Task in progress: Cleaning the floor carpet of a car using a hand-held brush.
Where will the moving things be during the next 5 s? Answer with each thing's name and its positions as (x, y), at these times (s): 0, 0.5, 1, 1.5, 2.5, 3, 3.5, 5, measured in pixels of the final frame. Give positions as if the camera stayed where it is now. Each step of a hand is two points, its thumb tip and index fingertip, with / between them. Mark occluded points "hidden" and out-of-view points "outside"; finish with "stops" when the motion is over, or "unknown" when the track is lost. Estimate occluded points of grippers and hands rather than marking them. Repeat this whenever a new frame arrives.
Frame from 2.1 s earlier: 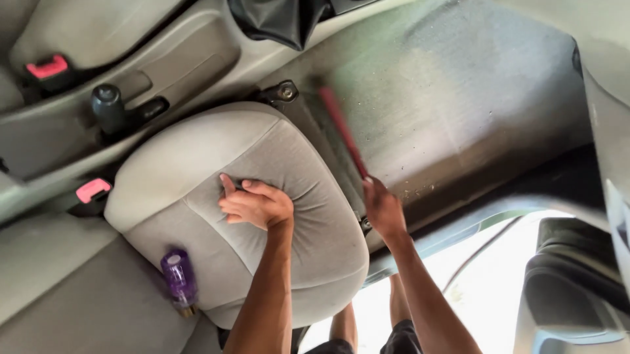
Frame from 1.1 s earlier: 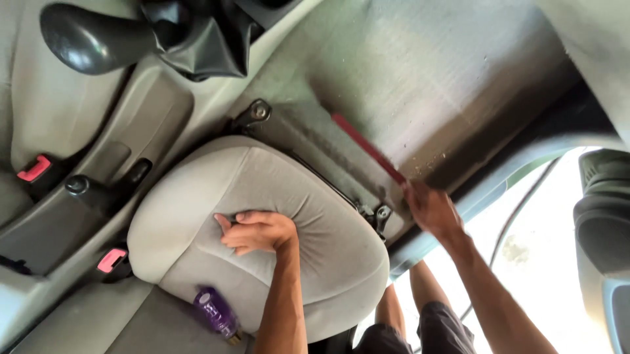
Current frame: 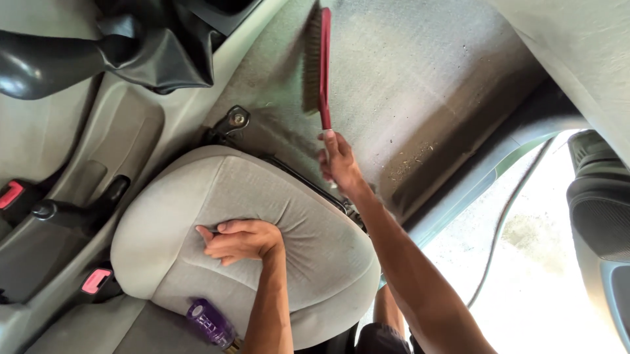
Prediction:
red hand brush with white grip: (321, 88) (389, 166) (328, 91) (294, 109) (329, 96) (297, 94) (300, 97) (231, 157)
left hand: (219, 224)/(199, 227) (220, 225)/(199, 227) (222, 223)/(201, 226) (225, 224)/(203, 228) (225, 223)/(204, 227) (225, 222)/(206, 226) (228, 222)/(207, 227) (242, 218)/(227, 225)
right hand: (333, 133)/(321, 141) (406, 211)/(396, 215) (373, 123)/(375, 126) (349, 121)/(366, 123) (379, 105)/(402, 116) (345, 102)/(367, 108) (343, 102)/(373, 112) (279, 210)/(301, 214)

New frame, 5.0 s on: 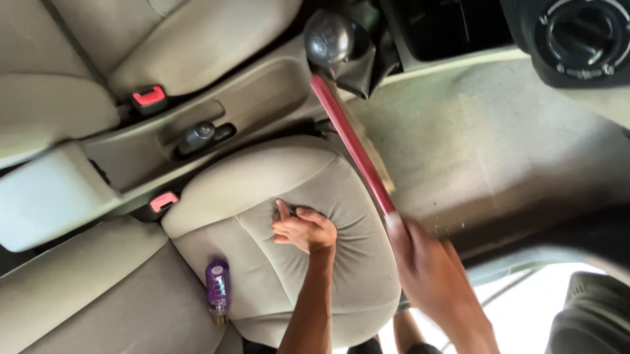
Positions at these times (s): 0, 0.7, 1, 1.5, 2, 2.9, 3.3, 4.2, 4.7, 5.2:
red hand brush with white grip: (364, 162) (375, 145) (349, 132) (421, 135) (456, 171) (452, 231) (479, 245) (381, 160) (431, 191) (435, 204)
left hand: (302, 208)/(285, 208) (302, 211)/(281, 209) (302, 209)/(280, 205) (304, 211)/(282, 206) (301, 210)/(277, 204) (295, 210)/(284, 211) (290, 198)/(271, 194) (352, 184)/(360, 172) (363, 122)/(374, 116) (353, 127)/(354, 128)
right hand: (396, 224)/(394, 234) (402, 204)/(401, 225) (389, 198)/(388, 194) (443, 214)/(431, 224) (463, 228)/(453, 229) (461, 294)/(460, 290) (488, 340)/(508, 320) (395, 200)/(387, 207) (433, 237)/(425, 242) (430, 241)/(430, 252)

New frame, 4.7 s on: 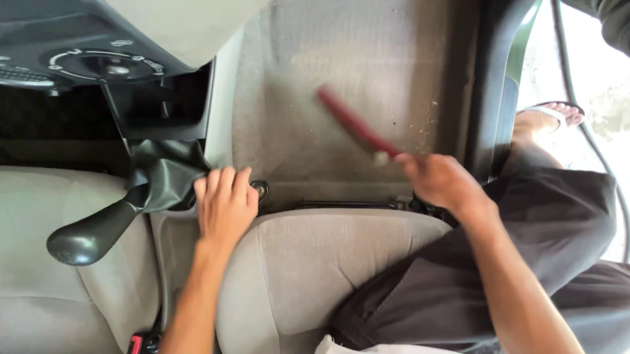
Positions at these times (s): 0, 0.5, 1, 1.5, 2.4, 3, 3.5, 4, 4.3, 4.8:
red hand brush with white grip: (364, 133) (372, 141) (377, 150) (398, 126) (387, 133) (418, 122) (376, 116) (305, 73) (360, 75) (395, 127)
left hand: (244, 183)/(243, 171) (251, 189)/(251, 190) (249, 190)/(253, 188) (247, 189)/(258, 173) (244, 180)/(249, 167) (239, 184)/(249, 167) (264, 176)/(263, 169) (269, 165)/(268, 152) (225, 145)/(233, 117) (89, 139)/(147, 113)
right hand: (409, 157)/(417, 163) (403, 168)/(422, 170) (412, 176)/(433, 190) (425, 162)/(439, 176) (409, 164)/(420, 182) (440, 161)/(449, 177) (401, 156)/(406, 178) (316, 86)/(308, 98) (371, 103)/(354, 114) (424, 170)/(400, 177)

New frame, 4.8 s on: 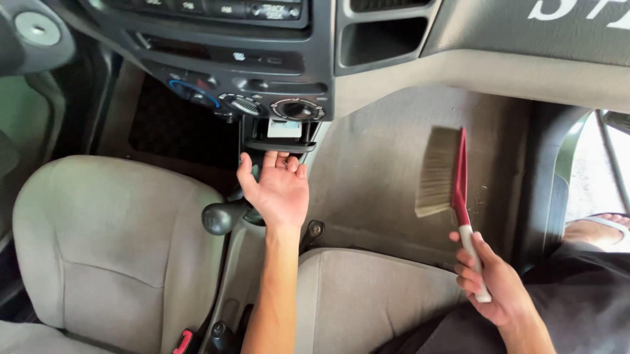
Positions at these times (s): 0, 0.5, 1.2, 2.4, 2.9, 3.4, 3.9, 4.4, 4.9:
red hand brush with white grip: (453, 195) (460, 199) (473, 202) (484, 208) (482, 215) (452, 209) (357, 116) (364, 132) (355, 131)
left hand: (242, 155)/(279, 146) (308, 169)/(298, 148) (308, 160)/(281, 132) (276, 139)/(275, 146) (300, 131)/(312, 135) (434, 240)/(428, 247) (355, 143)/(346, 146) (361, 157)/(351, 166) (352, 159)/(342, 162)
right hand: (477, 237)/(453, 239) (482, 240)/(458, 242) (494, 246)/(467, 246) (501, 253)/(473, 249) (491, 259)/(469, 256) (433, 303)/(453, 278) (588, 342)/(598, 333) (588, 347)/(598, 339) (592, 352)/(604, 345)

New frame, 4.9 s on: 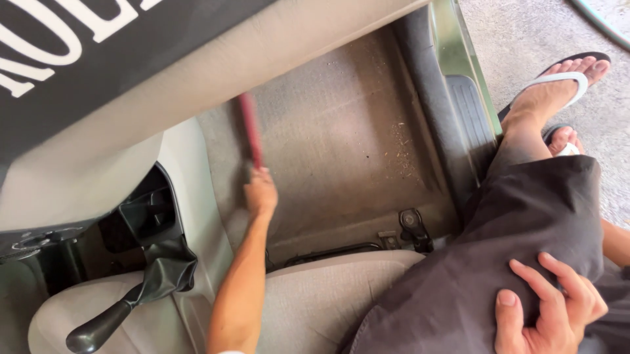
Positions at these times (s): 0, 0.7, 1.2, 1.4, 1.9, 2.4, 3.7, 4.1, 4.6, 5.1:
red hand brush with white grip: (252, 140) (228, 130) (247, 130) (225, 138) (313, 99) (345, 113) (343, 131) (301, 103) (283, 124) (268, 132)
left hand: (263, 167)/(261, 172) (238, 143)/(237, 153) (250, 141)/(252, 158) (238, 146)/(240, 158) (309, 126)/(300, 142) (320, 138)/(307, 149) (325, 159)/(313, 165) (303, 118)/(290, 127) (291, 136)/(283, 149) (276, 151)/(271, 164)
right hand: (503, 287)/(518, 272) (503, 288)/(519, 273) (501, 289)/(516, 271) (478, 291)/(497, 261) (468, 285)/(459, 258) (465, 283)/(455, 261) (467, 282)/(457, 265) (463, 280)/(454, 264) (461, 275)/(450, 260) (463, 274)/(455, 261)

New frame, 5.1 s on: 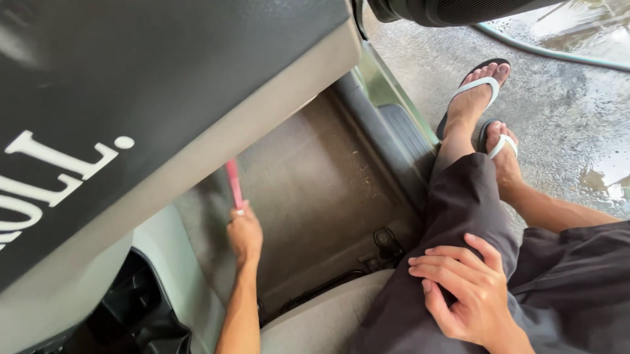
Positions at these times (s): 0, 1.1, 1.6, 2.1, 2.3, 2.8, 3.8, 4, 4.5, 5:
red hand brush with white grip: (235, 187) (254, 195) (251, 193) (245, 184) (311, 183) (267, 154) (310, 150) (317, 184) (257, 150) (242, 160)
left hand: (246, 203)/(245, 216) (266, 218)/(275, 235) (266, 205)/(276, 215) (259, 204)/(264, 218) (313, 208)/(313, 222) (265, 179)/(255, 190) (299, 178)/(289, 186) (298, 209)/(287, 217) (254, 168)/(250, 180) (248, 177)/(238, 187)

